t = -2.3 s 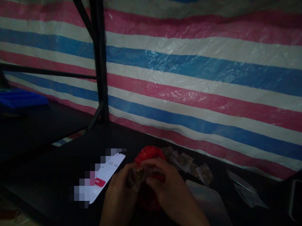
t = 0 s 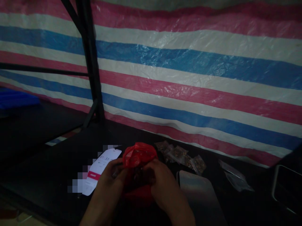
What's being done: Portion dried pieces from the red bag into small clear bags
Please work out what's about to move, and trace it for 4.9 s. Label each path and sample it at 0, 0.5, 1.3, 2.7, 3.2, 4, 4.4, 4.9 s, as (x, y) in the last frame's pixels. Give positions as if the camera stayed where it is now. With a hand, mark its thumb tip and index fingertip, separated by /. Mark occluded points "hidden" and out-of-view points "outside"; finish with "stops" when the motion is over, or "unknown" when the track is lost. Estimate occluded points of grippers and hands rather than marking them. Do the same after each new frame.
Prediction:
red plastic bag: (140, 169) (139, 164) (139, 164) (139, 164) (139, 164) (144, 166) (145, 167) (146, 169)
small clear zip bag: (118, 172) (121, 173) (130, 178) (127, 176) (122, 170) (119, 175) (120, 173) (127, 175)
small clear scoop cup: (145, 174) (145, 176) (137, 173) (138, 169) (153, 159) hidden hidden (149, 164)
left hand: (131, 164)/(128, 158) (136, 162)/(129, 161) (136, 175)/(131, 161) (136, 176)/(133, 162) (129, 167)/(125, 163) (135, 170)/(126, 165) (136, 170)/(128, 164) (141, 167)/(135, 162)
right hand: (154, 183)/(140, 174) (147, 186)/(133, 174) (140, 182)/(128, 167) (144, 175)/(133, 164) (157, 166)/(145, 155) (155, 181)/(144, 168) (152, 178)/(144, 166) (152, 173)/(145, 162)

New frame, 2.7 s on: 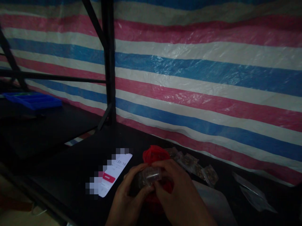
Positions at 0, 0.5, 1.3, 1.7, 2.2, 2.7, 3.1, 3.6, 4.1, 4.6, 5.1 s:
red plastic bag: (156, 168) (156, 168) (157, 172) (157, 174) (159, 175) (159, 175) (159, 175) (153, 168) (154, 171) (157, 173) (167, 175)
small clear zip bag: (141, 181) (136, 175) (132, 179) (133, 177) (140, 180) (144, 183) (136, 180) (141, 182) (142, 180) (142, 179) (143, 178)
small clear scoop cup: (152, 175) (166, 166) hidden hidden (162, 171) (150, 178) (165, 168) (158, 165) (158, 172) (164, 175) (166, 172)
left hand: (150, 182)/(146, 167) (144, 172)/(138, 167) (148, 176)/(139, 170) (149, 176)/(140, 168) (154, 173)/(148, 167) (152, 180)/(148, 168) (149, 170)/(142, 169) (147, 172)/(148, 175) (145, 167)/(146, 169) (144, 167)/(148, 166) (158, 169)/(155, 171)
right hand: (158, 182)/(148, 170) (171, 173)/(159, 161) (166, 189)/(156, 174) (163, 185)/(155, 172) (165, 180)/(158, 168) (159, 187)/(141, 176) (168, 175)/(158, 163) (166, 171)/(157, 159) (162, 177)/(153, 168) (169, 185)/(158, 172) (171, 179)/(163, 168)

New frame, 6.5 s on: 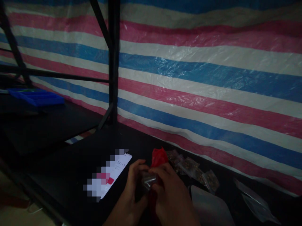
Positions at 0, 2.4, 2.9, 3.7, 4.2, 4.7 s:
red plastic bag: (159, 164) (160, 181) (157, 175) (160, 175) (156, 168) (156, 168)
small clear zip bag: (143, 184) (129, 189) (123, 185) (129, 183) (138, 188) (139, 186)
small clear scoop cup: (151, 180) (163, 174) (157, 178) (158, 179) (149, 180) (150, 179)
left hand: (151, 185)/(143, 162) (145, 188)/(135, 176) (141, 179)/(134, 170) (146, 179)/(136, 169) (147, 184)/(145, 175) (148, 185)/(145, 171)
right hand: (158, 189)/(144, 175) (164, 181)/(159, 172) (165, 195)/(152, 175) (165, 190)/(154, 175) (156, 191)/(140, 175) (156, 189)/(143, 171)

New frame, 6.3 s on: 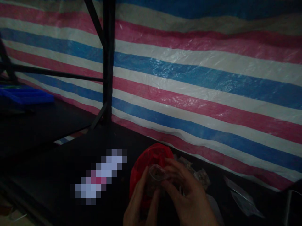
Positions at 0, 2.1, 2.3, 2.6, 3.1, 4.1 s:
small clear zip bag: (155, 180) (153, 183) (153, 183) (154, 182) (163, 191) (166, 200)
right hand: (163, 175)/(164, 160) (154, 170)/(153, 170) (155, 169)/(156, 167) (160, 177)/(160, 178) (171, 185)/(171, 174) (172, 194)/(168, 177)

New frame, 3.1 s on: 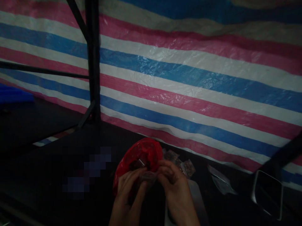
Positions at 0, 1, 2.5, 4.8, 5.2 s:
small clear zip bag: (149, 180) (151, 187) hidden (179, 181) (155, 178)
left hand: (144, 180)/(145, 173) (149, 184)/(151, 182) (133, 177)/(137, 176) (159, 184)/(160, 181) (155, 177)/(155, 169)
right hand: (155, 174)/(156, 165) (157, 182)/(153, 167) (124, 154)/(115, 148) (179, 187)/(178, 179) (157, 185)/(155, 174)

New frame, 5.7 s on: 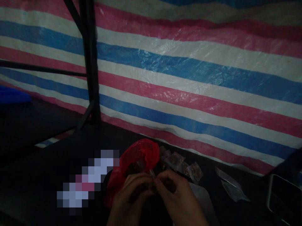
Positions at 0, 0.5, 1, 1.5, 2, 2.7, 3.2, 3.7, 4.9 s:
small clear zip bag: (152, 179) (143, 173) (145, 162) (144, 170) (140, 171) (147, 173) (144, 172) (159, 176) (198, 212)
left hand: (149, 187)/(152, 182) (146, 175)/(149, 168) (134, 180)/(141, 170) (133, 183)/(139, 174) (142, 193)/(143, 176) (146, 197)/(144, 178) (144, 191)/(141, 174) (148, 187)/(152, 171) (154, 190)/(154, 176)
right hand: (154, 178)/(151, 185) (148, 173)/(150, 165) (142, 166)/(144, 153) (140, 171)/(139, 163) (140, 168)/(137, 161) (136, 169)/(133, 167) (138, 168)/(141, 164) (164, 168)/(161, 173) (210, 181)/(202, 179)

